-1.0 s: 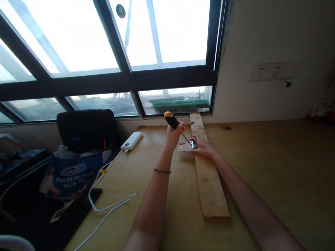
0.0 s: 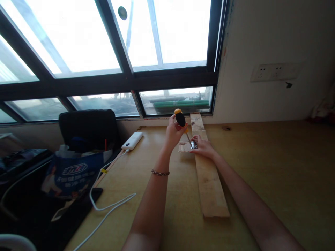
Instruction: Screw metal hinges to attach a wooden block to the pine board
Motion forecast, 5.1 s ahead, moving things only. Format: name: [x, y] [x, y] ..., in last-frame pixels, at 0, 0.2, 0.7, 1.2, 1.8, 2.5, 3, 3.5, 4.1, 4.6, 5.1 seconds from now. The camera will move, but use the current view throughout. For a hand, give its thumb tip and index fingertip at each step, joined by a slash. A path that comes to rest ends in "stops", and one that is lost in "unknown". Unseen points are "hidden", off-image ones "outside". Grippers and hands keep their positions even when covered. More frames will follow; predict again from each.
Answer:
black and yellow screwdriver: [183, 123] [180, 124] [184, 125] [182, 128] [184, 127] [181, 126] [186, 133] [176, 128] [167, 124] [175, 124] [180, 126]
left hand: [189, 129]/[180, 118] [188, 129]/[179, 121] [189, 132]/[182, 123] [192, 130]/[186, 122] [192, 133]/[185, 125] [190, 131]/[183, 122] [191, 142]/[193, 131] [182, 134]/[180, 129] [173, 124]/[169, 121] [182, 126]/[177, 123] [187, 129]/[183, 126]
right hand: [190, 152]/[193, 138] [190, 151]/[193, 138] [190, 152]/[193, 138] [190, 151]/[193, 139] [190, 151]/[193, 139] [190, 151]/[193, 138] [190, 151]/[193, 138] [190, 151]/[193, 139] [190, 152]/[191, 140] [197, 148]/[196, 136] [197, 147]/[196, 136]

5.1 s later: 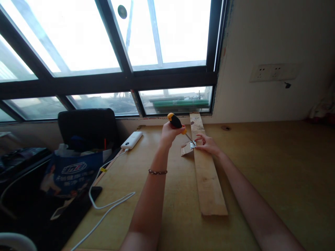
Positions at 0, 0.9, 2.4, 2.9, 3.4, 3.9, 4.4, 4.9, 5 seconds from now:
black and yellow screwdriver: [179, 125] [185, 127] [186, 127] [183, 126] [180, 124] [182, 125] [182, 126] [186, 126] [186, 127]
left hand: [186, 129]/[182, 126] [194, 130]/[187, 128] [194, 133]/[188, 123] [192, 130]/[183, 123] [187, 126]/[181, 122] [189, 128]/[184, 123] [190, 128]/[184, 124] [192, 130]/[185, 124] [192, 131]/[186, 125]

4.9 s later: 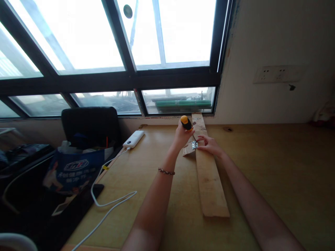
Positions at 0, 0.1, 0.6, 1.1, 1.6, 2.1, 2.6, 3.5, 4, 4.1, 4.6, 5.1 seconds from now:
black and yellow screwdriver: [188, 126] [189, 127] [185, 128] [185, 126] [183, 127] [173, 124] [174, 124] [180, 126] [180, 128] [180, 128] [175, 131] [179, 131]
left hand: [195, 131]/[188, 124] [195, 131]/[188, 125] [196, 132]/[186, 122] [193, 130]/[189, 126] [192, 133]/[185, 125] [182, 127]/[176, 123] [183, 128]/[177, 123] [188, 130]/[183, 125] [188, 133]/[184, 125] [187, 134]/[186, 126] [181, 137]/[180, 130] [184, 139]/[183, 132]
right hand: [198, 148]/[197, 137] [198, 148]/[197, 137] [198, 148]/[197, 137] [198, 148]/[197, 137] [198, 148]/[197, 137] [193, 151]/[193, 136] stops

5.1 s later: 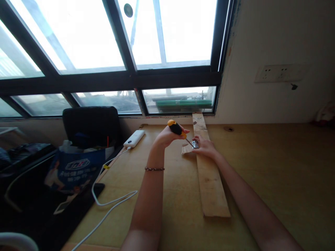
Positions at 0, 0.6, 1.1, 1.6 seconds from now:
black and yellow screwdriver: [179, 131] [185, 127] [184, 130] [194, 154]
left hand: [185, 139]/[184, 132] [189, 135]/[188, 128] [191, 139]/[194, 126] [193, 155]/[205, 148]

